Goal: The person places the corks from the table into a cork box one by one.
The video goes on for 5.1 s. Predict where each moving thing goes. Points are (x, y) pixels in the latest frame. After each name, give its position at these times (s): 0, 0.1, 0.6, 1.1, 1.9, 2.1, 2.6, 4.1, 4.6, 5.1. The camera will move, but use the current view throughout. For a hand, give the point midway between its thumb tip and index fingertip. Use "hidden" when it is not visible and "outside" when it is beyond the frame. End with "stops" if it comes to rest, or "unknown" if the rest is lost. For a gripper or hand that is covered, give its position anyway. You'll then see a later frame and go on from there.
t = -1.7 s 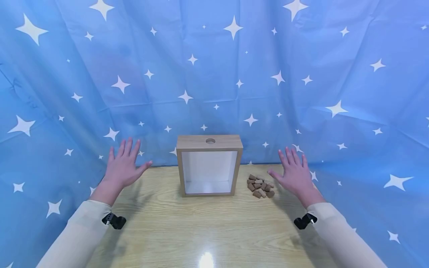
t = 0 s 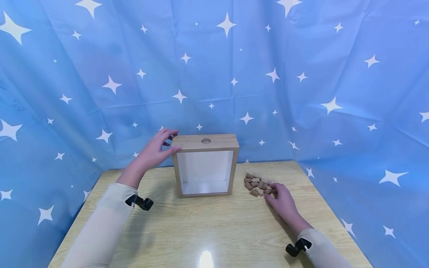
brown cork: (267, 191) (267, 191) (269, 192) (270, 191) (266, 182) (265, 181) (266, 176) (254, 140) (240, 135) (227, 133)
right hand: (273, 190) (273, 190) (273, 192) (274, 191) (269, 183) (269, 182) (269, 177) (262, 140) (248, 135) (235, 133)

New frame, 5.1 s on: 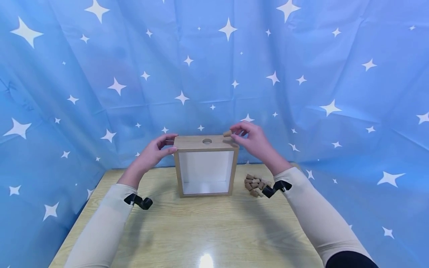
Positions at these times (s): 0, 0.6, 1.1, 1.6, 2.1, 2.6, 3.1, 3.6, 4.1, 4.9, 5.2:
brown cork: (227, 133) (214, 137) (209, 140) (208, 154) (201, 187) stops
right hand: (235, 134) (221, 135) (214, 137) (212, 138) (218, 138) (239, 137) (257, 153) (264, 170) (265, 184) (264, 191) (263, 191)

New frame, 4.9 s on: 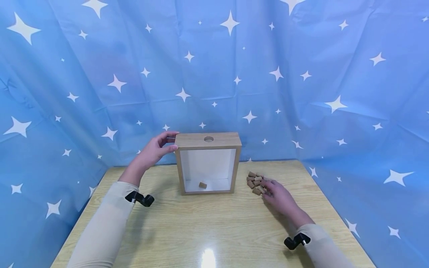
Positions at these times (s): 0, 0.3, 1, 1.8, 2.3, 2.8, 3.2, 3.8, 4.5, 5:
pale tan cork: (261, 190) (262, 190) (262, 190) (264, 177) (262, 166) (261, 155) (260, 144) (244, 132) (225, 130) (215, 132)
right hand: (267, 189) (266, 189) (267, 189) (268, 179) (266, 167) (265, 157) (264, 145) (248, 133) (230, 132) (219, 133)

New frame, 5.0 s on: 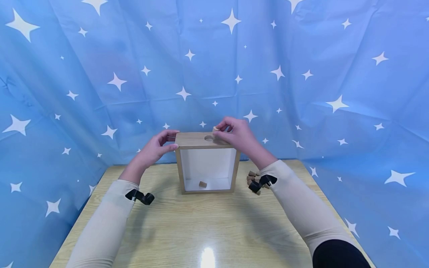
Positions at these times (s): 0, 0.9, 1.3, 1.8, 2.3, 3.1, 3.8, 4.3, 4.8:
pale tan cork: (216, 131) (210, 150) (208, 182) stops
right hand: (220, 133) (214, 136) (221, 135) (241, 141) (258, 158) (267, 184) (263, 191) stops

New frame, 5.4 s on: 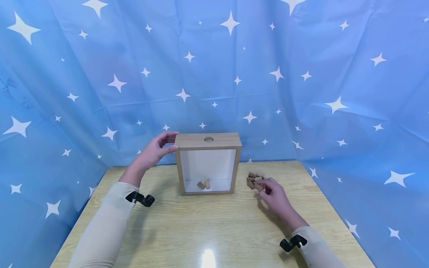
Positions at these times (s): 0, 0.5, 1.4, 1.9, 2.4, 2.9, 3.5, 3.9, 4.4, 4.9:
brown cork: (259, 187) (258, 178) (260, 148) (254, 140) (244, 134) (233, 134) (221, 133) (214, 135) (210, 138) (205, 174)
right hand: (264, 187) (263, 178) (268, 150) (262, 141) (252, 135) (242, 133) (229, 132) (221, 134) (217, 134) (216, 135)

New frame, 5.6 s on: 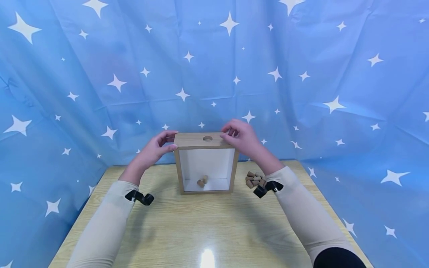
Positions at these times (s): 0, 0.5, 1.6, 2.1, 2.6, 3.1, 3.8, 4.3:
right hand: (226, 134) (251, 138) (273, 167) (272, 177) (271, 183) (270, 185) (271, 188) (270, 184)

